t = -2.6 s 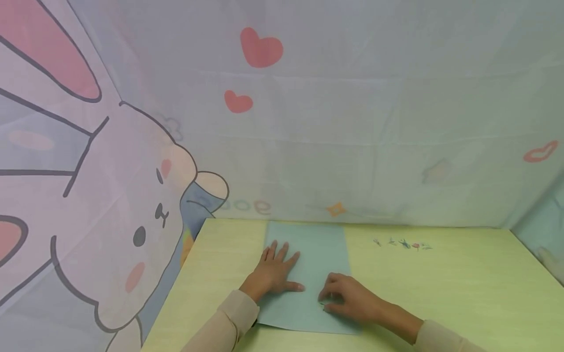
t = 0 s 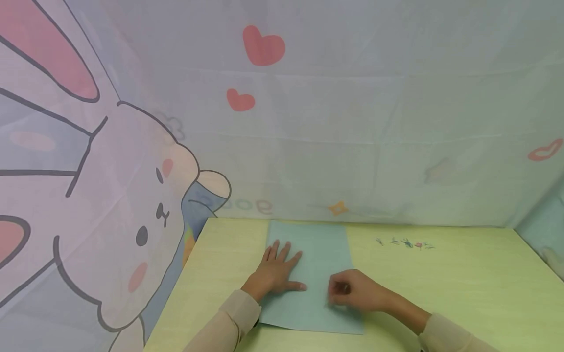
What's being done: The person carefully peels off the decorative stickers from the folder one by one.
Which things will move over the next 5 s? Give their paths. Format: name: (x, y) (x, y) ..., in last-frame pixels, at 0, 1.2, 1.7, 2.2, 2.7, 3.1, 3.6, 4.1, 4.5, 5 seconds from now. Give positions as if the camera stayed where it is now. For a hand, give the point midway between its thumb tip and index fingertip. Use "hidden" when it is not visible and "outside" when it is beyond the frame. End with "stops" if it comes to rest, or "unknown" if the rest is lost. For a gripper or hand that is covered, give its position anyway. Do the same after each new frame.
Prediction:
small plant sticker: (330, 304) (353, 263) (366, 252) (384, 244) (386, 250) (385, 253) (387, 255) (388, 255) stops
right hand: (325, 292) (345, 254) (360, 242) (376, 237) (380, 243) (378, 247) (379, 246) stops

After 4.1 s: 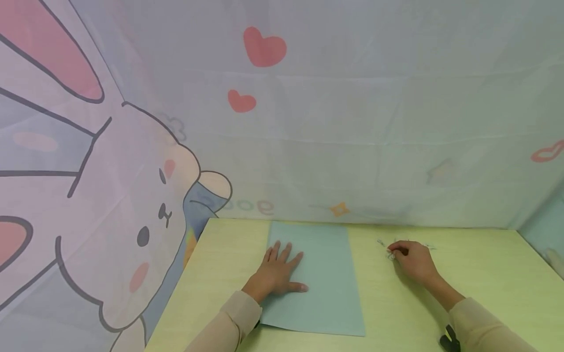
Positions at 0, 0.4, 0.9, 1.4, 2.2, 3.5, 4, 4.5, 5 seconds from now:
light blue folder: (312, 276) (312, 276) (312, 276) (312, 276) (310, 276) (314, 284) (316, 276) (315, 276) (320, 264)
left hand: (301, 264) (301, 264) (301, 264) (301, 264) (270, 243) (275, 265) (289, 243) (301, 232) (318, 227)
right hand: (382, 246) (384, 248) (383, 244) (376, 243) (339, 256) (335, 287) (336, 281) (332, 277) (334, 261)

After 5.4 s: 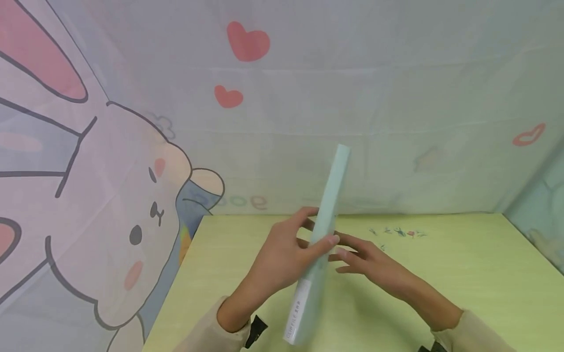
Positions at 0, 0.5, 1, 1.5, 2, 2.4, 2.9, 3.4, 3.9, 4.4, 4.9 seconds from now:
light blue folder: (321, 248) (342, 240) (336, 249) (317, 271) (306, 286) (303, 284) (310, 290) stops
left hand: (330, 223) (348, 248) (333, 274) (307, 292) (283, 291) (273, 286) (276, 283) (283, 280) stops
right hand: (327, 238) (351, 217) (371, 217) (360, 236) (352, 258) (353, 277) (355, 296) (350, 294) (329, 256) (324, 255) (323, 256)

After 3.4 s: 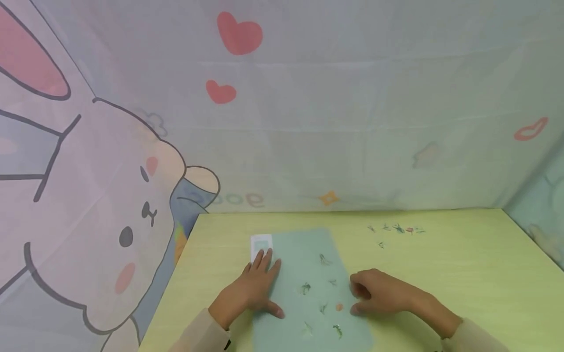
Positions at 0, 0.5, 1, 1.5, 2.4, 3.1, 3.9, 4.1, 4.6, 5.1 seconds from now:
right hand: (348, 294) (326, 255) (322, 254) stops

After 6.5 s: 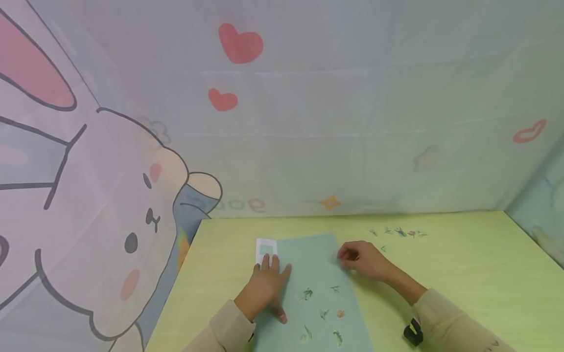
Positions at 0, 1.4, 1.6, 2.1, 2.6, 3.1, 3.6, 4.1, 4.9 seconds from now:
green sprig sticker: (337, 260) (386, 238) (393, 235) (399, 240) (398, 244) (398, 245) (399, 246) (399, 246) hidden
right hand: (335, 255) (383, 232) (389, 232) (395, 237) (393, 242) (394, 244) (396, 245) (395, 243) (385, 239)

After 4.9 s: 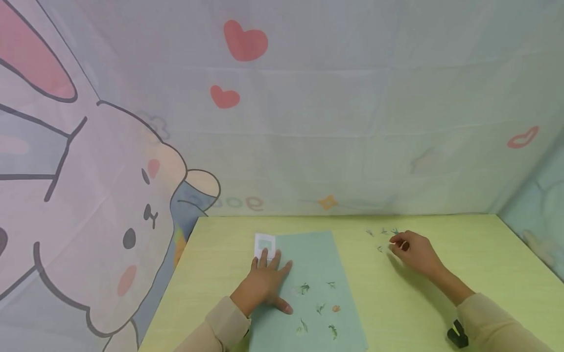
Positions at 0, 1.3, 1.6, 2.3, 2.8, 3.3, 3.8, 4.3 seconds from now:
right hand: (381, 241) (331, 254) (320, 265) (301, 279) stops

